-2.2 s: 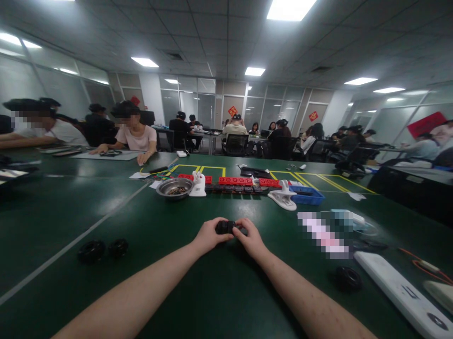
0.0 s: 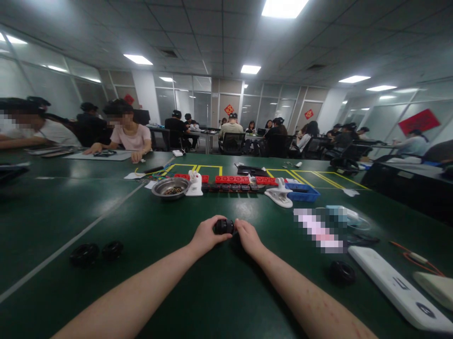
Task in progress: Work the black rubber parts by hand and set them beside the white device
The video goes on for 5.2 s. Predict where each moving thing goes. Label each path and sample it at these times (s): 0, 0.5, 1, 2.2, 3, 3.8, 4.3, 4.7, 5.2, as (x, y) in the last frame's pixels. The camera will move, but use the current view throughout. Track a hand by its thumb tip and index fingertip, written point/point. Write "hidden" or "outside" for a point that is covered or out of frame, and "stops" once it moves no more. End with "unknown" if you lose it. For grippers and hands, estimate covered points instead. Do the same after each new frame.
right hand: (236, 219)/(233, 232) (230, 225)/(231, 231) (233, 220)/(233, 233) (230, 227)/(227, 225) (232, 223)/(231, 230) (234, 220)/(233, 233) (229, 231)/(230, 223) (234, 219)/(233, 231) (229, 228)/(229, 222)

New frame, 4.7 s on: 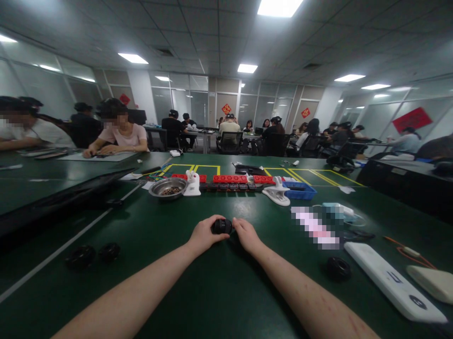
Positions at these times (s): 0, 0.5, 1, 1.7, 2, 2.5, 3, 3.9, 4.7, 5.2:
right hand: (232, 218)/(231, 230) (227, 227)/(227, 221) (231, 219)/(231, 231) (235, 217)/(230, 224) (230, 220)/(230, 231) (234, 217)/(229, 221) (230, 222)/(230, 227) (229, 224)/(228, 225) (229, 225)/(228, 223) (234, 217)/(232, 229)

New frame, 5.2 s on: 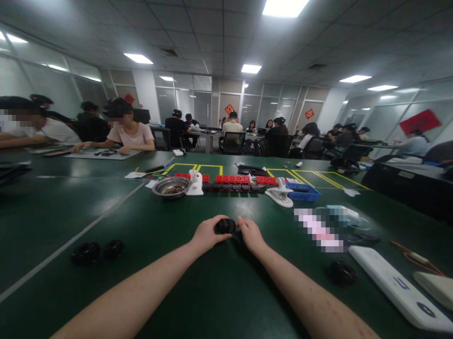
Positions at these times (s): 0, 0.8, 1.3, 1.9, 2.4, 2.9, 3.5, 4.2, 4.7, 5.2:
right hand: (238, 217)/(235, 229) (232, 222)/(230, 226) (233, 220)/(233, 231) (235, 219)/(234, 231) (232, 224)/(232, 226) (234, 220)/(235, 233) (236, 218)/(233, 231) (236, 218)/(232, 226) (229, 227)/(228, 223) (234, 219)/(234, 233)

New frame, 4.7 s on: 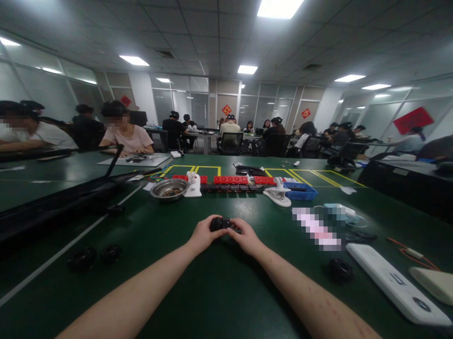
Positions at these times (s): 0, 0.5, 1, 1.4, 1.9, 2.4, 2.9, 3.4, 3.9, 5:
right hand: (227, 228)/(226, 224) (232, 220)/(233, 234) (229, 227)/(227, 219) (232, 221)/(232, 232) (233, 221)/(228, 220) (230, 224)/(230, 230) (238, 216)/(230, 225) (230, 223)/(230, 231) (239, 216)/(232, 229) (232, 220)/(231, 232)

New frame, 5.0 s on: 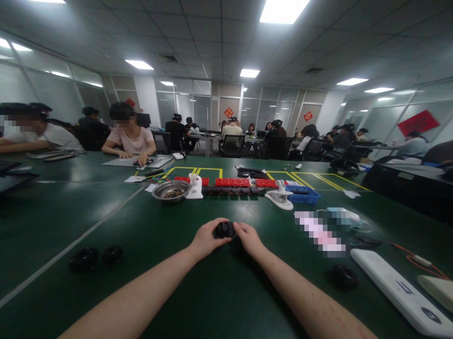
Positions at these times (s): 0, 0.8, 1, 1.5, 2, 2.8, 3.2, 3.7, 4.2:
right hand: (234, 223)/(232, 235) (235, 222)/(232, 235) (230, 227)/(229, 230) (235, 222)/(233, 235) (231, 230)/(229, 221) (231, 227)/(231, 233) (231, 226)/(229, 229) (236, 220)/(233, 232) (229, 234)/(230, 223)

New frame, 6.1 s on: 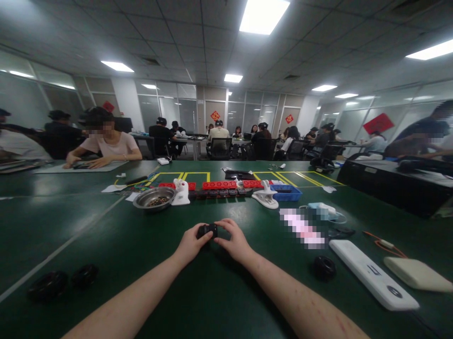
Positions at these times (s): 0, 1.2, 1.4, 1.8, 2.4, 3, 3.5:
left hand: (212, 232)/(210, 227) (214, 235)/(212, 225) (217, 243)/(217, 228) (216, 238)/(214, 227) (216, 241)/(215, 226) (216, 241)/(215, 226) (214, 235)/(212, 227)
right hand: (215, 239)/(214, 223) (218, 232)/(218, 225) (221, 226)/(221, 238) (217, 233)/(218, 226) (221, 227)/(221, 236) (222, 224)/(220, 236) (218, 233)/(215, 226)

